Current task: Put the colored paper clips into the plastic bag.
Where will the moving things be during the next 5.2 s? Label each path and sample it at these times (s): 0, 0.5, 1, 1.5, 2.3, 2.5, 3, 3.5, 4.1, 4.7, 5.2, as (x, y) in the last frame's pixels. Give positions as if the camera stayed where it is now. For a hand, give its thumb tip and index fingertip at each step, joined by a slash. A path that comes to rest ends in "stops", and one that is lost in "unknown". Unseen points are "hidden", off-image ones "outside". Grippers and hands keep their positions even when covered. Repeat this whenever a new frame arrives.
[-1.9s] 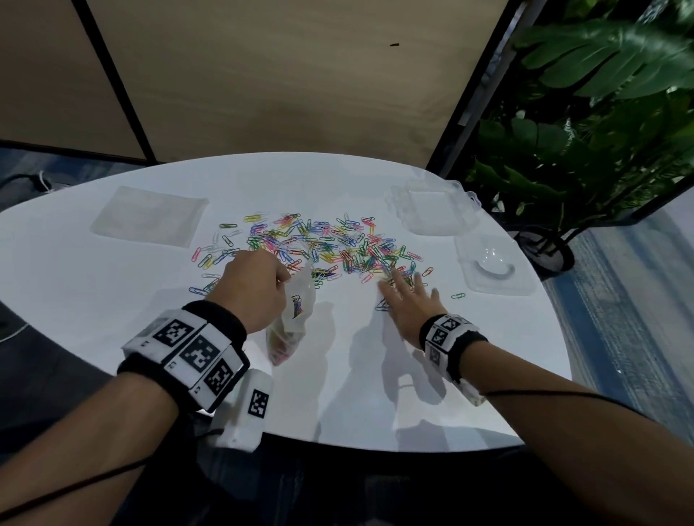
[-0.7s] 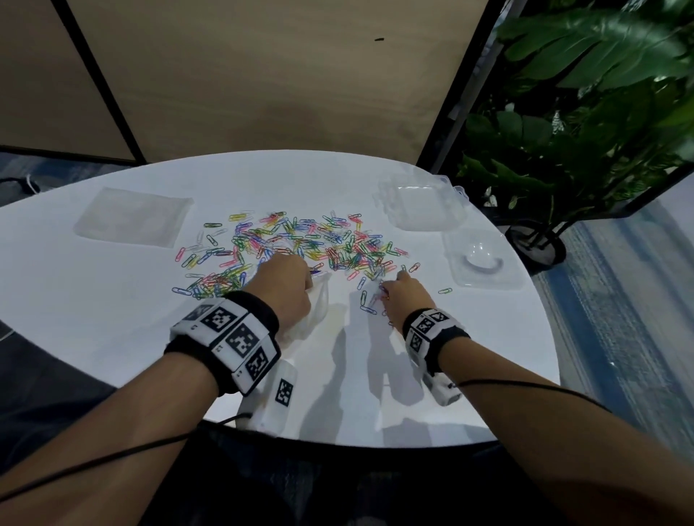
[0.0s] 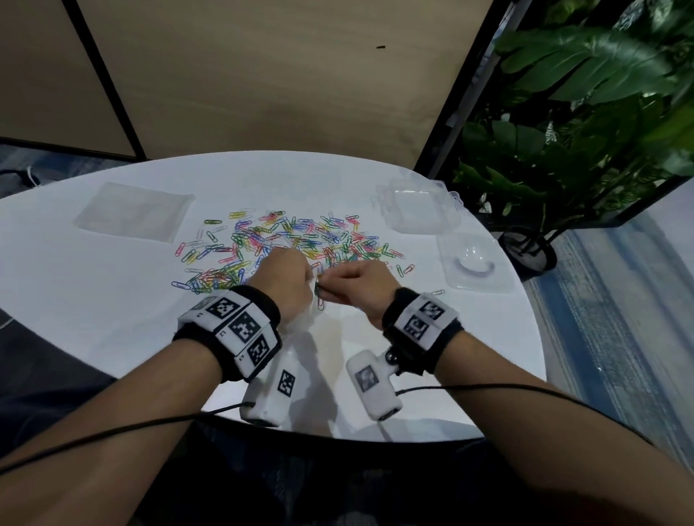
small clear plastic bag of clips: (306, 318) (292, 302) (272, 310) (278, 308) (301, 318) (296, 319) (291, 303) (271, 306) (273, 307) (296, 300) (294, 310)
left hand: (301, 284)/(311, 285) (283, 269)/(297, 264) (257, 277)/(276, 276) (264, 277)/(284, 273) (305, 273)/(317, 274) (302, 270)/(312, 272) (277, 270)/(293, 269) (255, 277)/(269, 271) (254, 273)/(274, 268) (289, 270)/(296, 279) (298, 261)/(308, 264)
right hand: (322, 281)/(322, 280) (392, 324)/(404, 284) (350, 294)/(360, 267) (367, 283)/(370, 292) (313, 293)/(308, 286) (322, 289)/(302, 290) (431, 303)/(427, 296) (365, 317)/(391, 288) (349, 270)/(345, 266) (344, 246)/(338, 243) (304, 281)/(302, 281)

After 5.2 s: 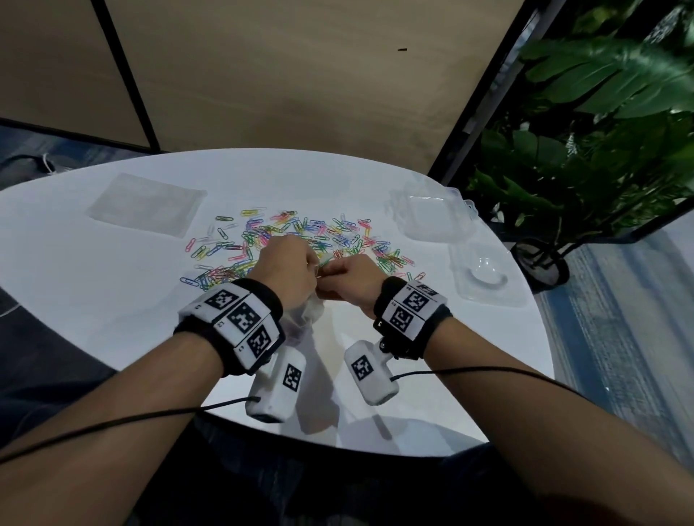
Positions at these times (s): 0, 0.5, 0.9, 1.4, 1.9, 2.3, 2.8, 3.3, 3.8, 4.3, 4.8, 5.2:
small clear plastic bag of clips: (304, 314) (296, 306) (286, 305) (290, 306) (290, 317) (284, 317) (286, 304) (288, 304) (291, 315) (282, 303) stops
left hand: (311, 265)/(320, 268) (291, 262)/(303, 261) (273, 262)/(287, 263) (283, 264)/(294, 264) (291, 262)/(304, 267) (282, 262)/(295, 271) (273, 265)/(285, 273) (270, 267)/(288, 274) (289, 265)/(304, 272) (264, 262)/(279, 262) (259, 264)/(272, 267) (264, 265)/(276, 266)
right hand: (315, 285)/(313, 285) (374, 286)/(394, 266) (367, 274)/(375, 252) (372, 261)/(372, 258) (310, 278)/(306, 272) (375, 255)/(371, 252) (354, 279)/(346, 260) (361, 274)/(359, 268) (309, 282)/(302, 275) (369, 280)/(378, 254) (331, 284)/(345, 261) (340, 266)/(333, 267)

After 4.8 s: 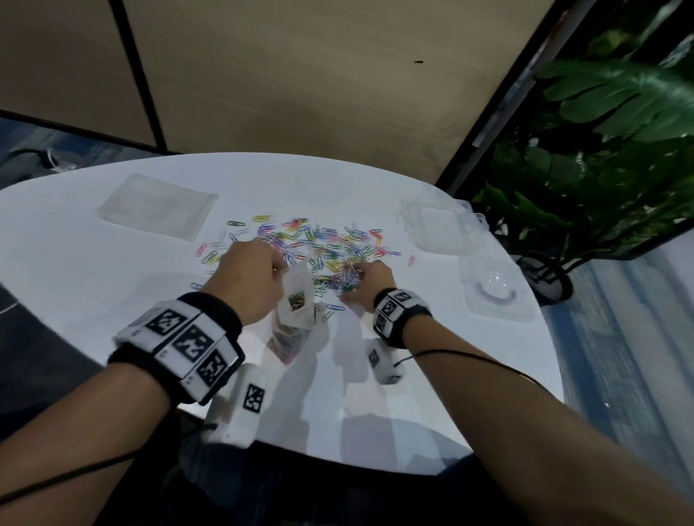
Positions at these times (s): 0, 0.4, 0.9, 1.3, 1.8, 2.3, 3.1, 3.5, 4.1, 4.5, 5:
small clear plastic bag of clips: (293, 312) (296, 313) (325, 305) (300, 326) (253, 301) (184, 311) (216, 326) (222, 331) (214, 308) (203, 313) (199, 315)
bunch of colored paper clips: hidden hidden hidden hidden hidden (300, 293) (240, 281) hidden hidden hidden hidden
left hand: (277, 274)/(289, 277) (282, 275)/(293, 276) (311, 278)/(324, 287) (301, 274)/(313, 279) (232, 254)/(248, 255) (177, 270)/(195, 271) (218, 274)/(232, 287) (230, 275)/(245, 285) (199, 266)/(212, 274) (171, 270)/(188, 272) (172, 272)/(184, 276)
right hand: (343, 294)/(356, 271) (352, 276)/(344, 277) (373, 241)/(368, 237) (320, 292)/(314, 282) (353, 287)/(367, 277) (321, 287)/(314, 290) (243, 284)/(243, 285) (246, 304)/(233, 299) (329, 277)/(330, 259) (341, 359)/(350, 309) (290, 300)/(303, 266)

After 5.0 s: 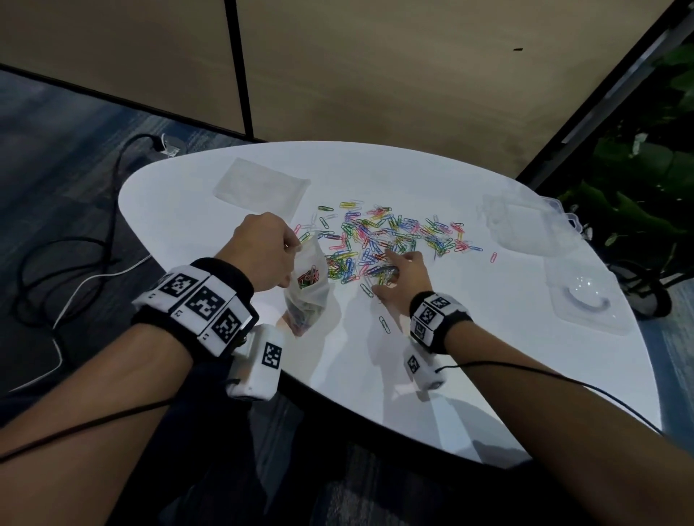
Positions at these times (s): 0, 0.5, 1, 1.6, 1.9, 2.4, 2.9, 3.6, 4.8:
small clear plastic bag of clips: (307, 287) (312, 287) (312, 292) (274, 279) (260, 273) (257, 273) (256, 286) (242, 263) (271, 273)
left hand: (289, 246)/(296, 252) (296, 248)/(304, 256) (298, 248)/(314, 255) (256, 242)/(270, 247) (241, 238)/(261, 242) (240, 237)/(257, 243) (251, 240)/(268, 248) (218, 226)/(232, 230) (253, 239)/(270, 249)
right hand: (375, 284)/(387, 253) (390, 271)/(392, 268) (327, 259)/(321, 252) (369, 327)/(386, 299) (328, 289)/(347, 250) (355, 269)/(352, 266) (277, 242)/(274, 238) (283, 255)/(277, 240) (287, 235)/(287, 228)

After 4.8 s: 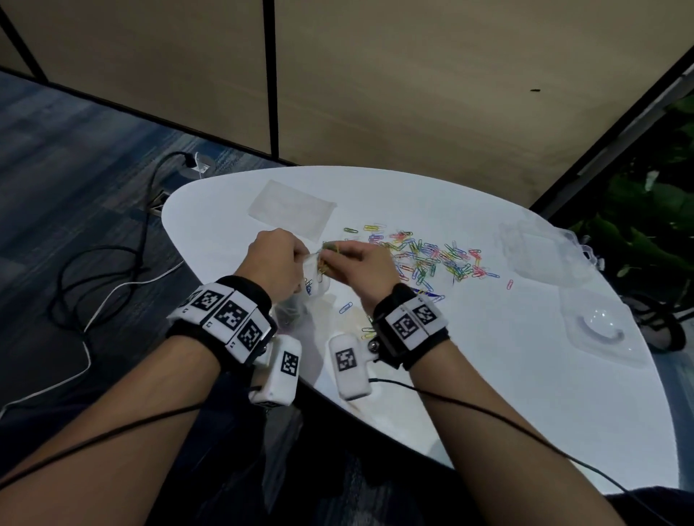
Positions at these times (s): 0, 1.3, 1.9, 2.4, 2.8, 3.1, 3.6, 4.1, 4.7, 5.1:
small clear plastic bag of clips: (306, 291) (310, 287) (314, 288) (321, 285) (308, 306) (316, 288) (314, 291) (313, 293) (317, 292) (315, 300)
bunch of colored paper clips: hidden hidden hidden hidden hidden hidden hidden (397, 275) (405, 262) (332, 274)
left hand: (291, 259)/(306, 269) (291, 249)/(307, 259) (303, 251)/(313, 255) (322, 255)/(324, 271) (305, 262)/(320, 276) (295, 262)/(308, 275) (305, 261)/(317, 271) (310, 262)/(321, 273) (315, 262)/(325, 274) (316, 264)/(324, 281)
right hand: (324, 257)/(324, 250) (366, 335)/(353, 306) (424, 303)/(413, 310) (358, 260)/(356, 248) (325, 275)/(313, 277) (354, 278)/(342, 271) (413, 336)/(424, 323) (399, 279)/(398, 269) (408, 269)/(405, 262) (340, 284)/(336, 274)

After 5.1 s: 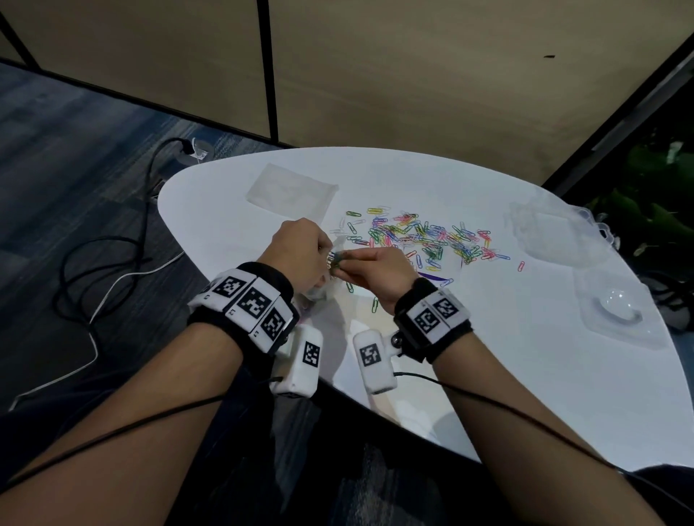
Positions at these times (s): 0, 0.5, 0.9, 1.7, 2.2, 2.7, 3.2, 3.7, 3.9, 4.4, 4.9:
small clear plastic bag of clips: (317, 287) (314, 279) (309, 280) (315, 277) (306, 279) (298, 271) (303, 274) stops
bunch of colored paper clips: hidden hidden (387, 262) (371, 245) hidden hidden hidden hidden hidden hidden hidden
left hand: (316, 250)/(325, 267) (305, 248)/(317, 259) (300, 246)/(313, 253) (303, 249)/(318, 257) (295, 245)/(311, 252) (277, 236)/(293, 245) (282, 243)/(298, 245) (292, 244)/(308, 248) (291, 244)/(307, 252) stops
right hand: (343, 270)/(338, 260) (432, 286)/(455, 273) (373, 277)/(395, 244) (377, 242)/(373, 242) (333, 251)/(318, 246) (336, 234)/(337, 216) (374, 275)/(354, 261) (386, 244)/(384, 238) (360, 226)/(359, 217) (337, 238)/(325, 235) (364, 316)/(353, 283)

